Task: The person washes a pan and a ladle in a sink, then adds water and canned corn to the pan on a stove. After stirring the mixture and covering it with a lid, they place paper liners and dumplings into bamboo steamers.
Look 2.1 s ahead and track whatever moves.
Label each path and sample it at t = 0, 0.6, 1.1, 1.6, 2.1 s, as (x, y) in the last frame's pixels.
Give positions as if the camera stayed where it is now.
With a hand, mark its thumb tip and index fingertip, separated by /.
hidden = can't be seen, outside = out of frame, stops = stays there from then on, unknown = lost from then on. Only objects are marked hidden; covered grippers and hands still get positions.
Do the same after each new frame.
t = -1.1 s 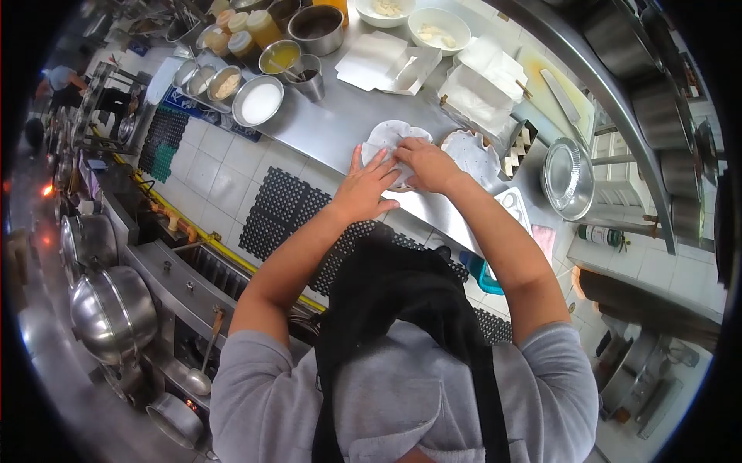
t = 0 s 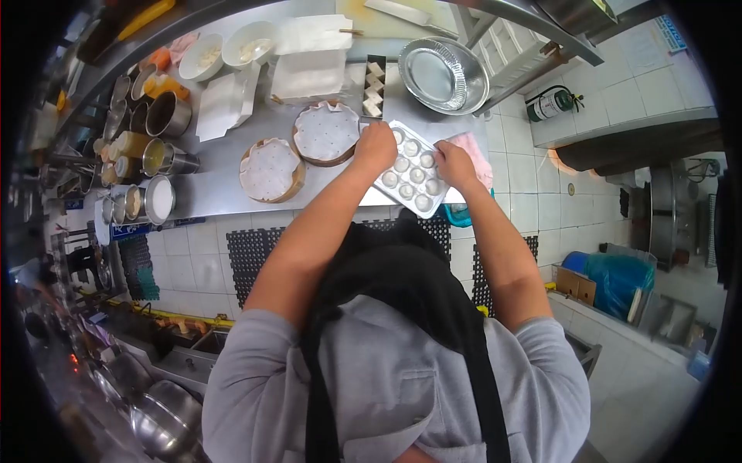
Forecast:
white plastic dumpling tray: (412, 169) (409, 184) (390, 204) (373, 201) (377, 201)
white dumpling: (397, 137) (384, 162) (370, 182) (334, 144) (317, 135)
left hand: (392, 137)/(384, 131) (372, 160)/(376, 165) (356, 171)/(363, 175) (341, 177)/(342, 187) (346, 197)/(342, 206)
right hand: (436, 155)/(436, 149) (427, 160)/(421, 153) (380, 188)/(367, 172) (336, 154)/(341, 139) (356, 182)/(350, 173)

